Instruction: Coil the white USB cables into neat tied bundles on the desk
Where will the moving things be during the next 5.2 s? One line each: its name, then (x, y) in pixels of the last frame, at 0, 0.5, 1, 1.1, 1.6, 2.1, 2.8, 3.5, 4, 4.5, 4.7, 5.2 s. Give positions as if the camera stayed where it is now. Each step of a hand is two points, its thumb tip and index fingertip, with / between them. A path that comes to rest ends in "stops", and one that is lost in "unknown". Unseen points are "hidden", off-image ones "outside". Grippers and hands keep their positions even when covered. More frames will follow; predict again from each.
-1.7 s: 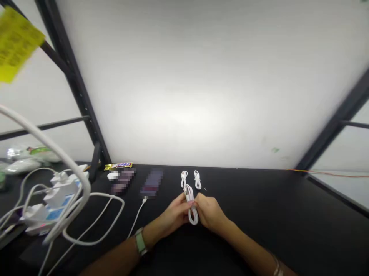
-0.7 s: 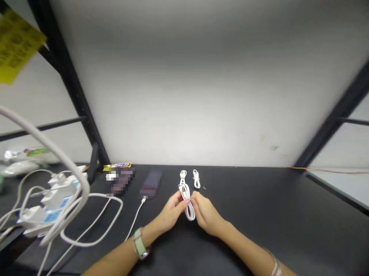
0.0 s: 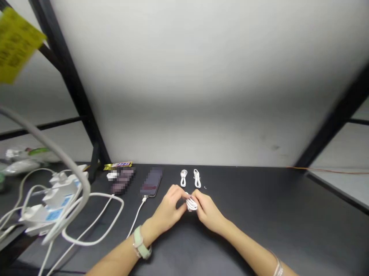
white USB cable: (191, 204) (192, 205) (184, 197) (184, 197) (186, 202) (193, 202) (186, 196) (187, 198) (188, 197) (174, 188) stops
left hand: (188, 203)/(191, 201) (188, 203)/(196, 203) (186, 193)/(186, 191) (186, 193)/(188, 193) (188, 199)/(191, 196) (190, 204)/(196, 199) (187, 194)/(188, 187) (189, 197)/(189, 188) (189, 199)/(189, 188) (176, 186)/(171, 179) (176, 187)/(173, 179) (171, 200)/(173, 194)
right hand: (192, 198)/(194, 206) (193, 198)/(197, 205) (193, 197)/(190, 193) (193, 199)/(189, 195) (193, 201)/(191, 204) (195, 201)/(195, 203) (193, 197)/(190, 194) (193, 197)/(193, 199) (192, 195)/(195, 202) (197, 192)/(196, 192) (201, 193)/(199, 187) (200, 194)/(200, 193)

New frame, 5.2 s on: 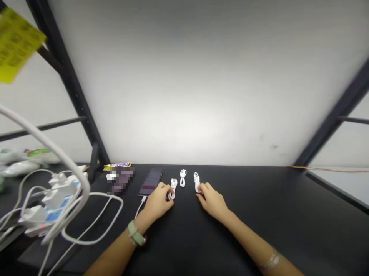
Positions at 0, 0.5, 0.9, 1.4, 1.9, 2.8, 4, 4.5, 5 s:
white USB cable: (173, 189) (174, 179) stops
white USB cable: (197, 182) (195, 185) (185, 192) (187, 195) (187, 194) (188, 196) (188, 196) (187, 195) (189, 199)
left hand: (171, 199)/(173, 194) (176, 190)/(176, 181) (188, 195)/(189, 195) (190, 199)/(190, 194) (191, 199)/(191, 194) (190, 196)/(190, 196) (191, 196)/(189, 195) (191, 198)/(190, 194) (193, 199)/(192, 196)
right hand: (199, 194)/(199, 192) (198, 196)/(198, 197) (188, 208)/(188, 212) (191, 192)/(195, 197) (192, 191)/(195, 198) (192, 191)/(195, 199) (190, 193)/(193, 200) (192, 194)/(195, 198) (191, 195)/(190, 199)

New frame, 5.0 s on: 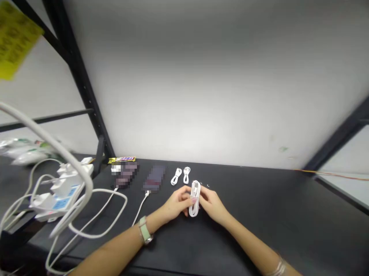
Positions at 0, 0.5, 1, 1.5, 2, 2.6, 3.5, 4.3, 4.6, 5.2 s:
left hand: (197, 199)/(196, 195) (196, 198)/(196, 194) (194, 193)/(193, 191) (193, 192)/(193, 189) (191, 189)/(192, 188) (192, 192)/(190, 189) (193, 194)/(190, 191) (193, 195)/(190, 190) (192, 195)/(192, 188) (194, 198)/(191, 191)
right hand: (195, 194)/(194, 198) (198, 192)/(200, 199) (211, 183)/(211, 186) (202, 183)/(201, 186) (195, 192)/(197, 192) (195, 192)/(195, 191) (193, 193)/(195, 194) (194, 191)/(196, 192) (195, 190)/(194, 195) (193, 195)/(195, 193)

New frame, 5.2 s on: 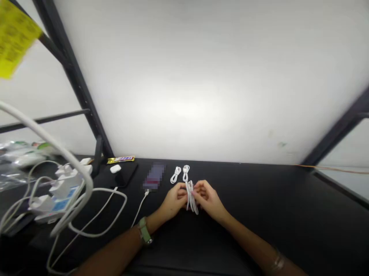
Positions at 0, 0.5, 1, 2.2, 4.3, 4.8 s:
white USB cable: (191, 197) (192, 199) (191, 202) (193, 195) (199, 197) (196, 198)
left hand: (193, 195)/(190, 189) (191, 200)/(191, 190) (191, 198)/(190, 195) (190, 191)/(191, 189) (149, 170)/(151, 174) (155, 179)/(157, 179)
right hand: (192, 192)/(195, 190) (190, 195)/(192, 192) (190, 195)/(194, 197) (193, 194)/(194, 195) (251, 175)/(254, 179) (240, 180)/(243, 187)

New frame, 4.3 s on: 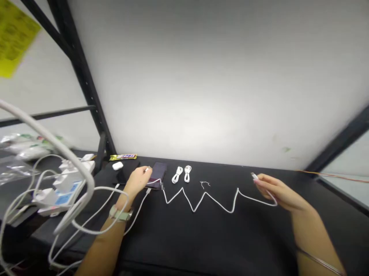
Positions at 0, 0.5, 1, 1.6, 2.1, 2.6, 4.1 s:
white USB cable: (201, 199) (197, 200) (192, 203) (191, 196) (196, 203) (190, 195) (189, 192)
left hand: (151, 169)/(153, 174) (157, 178)/(159, 178) (188, 200)/(187, 196) (195, 210)/(194, 184) (197, 217)/(199, 202) (195, 196)/(196, 203) (184, 180)/(193, 193)
right hand: (255, 181)/(258, 185) (243, 184)/(245, 192) (195, 195)/(196, 205) (190, 195)/(192, 198) (192, 200)/(195, 202) (210, 182)/(211, 182) (196, 192)/(195, 192)

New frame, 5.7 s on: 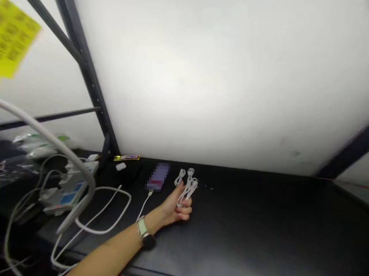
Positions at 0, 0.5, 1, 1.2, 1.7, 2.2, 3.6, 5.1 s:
white USB cable: (187, 192) (188, 192) (188, 193) (188, 192) (190, 195) (193, 197) (192, 199) (193, 190)
left hand: (183, 180)/(194, 192) (184, 181)/(193, 196) (182, 180)/(193, 196) (184, 183)/(193, 195) (188, 186)/(192, 202) (186, 185)/(198, 200) (189, 186)/(202, 189) (192, 190)/(192, 196)

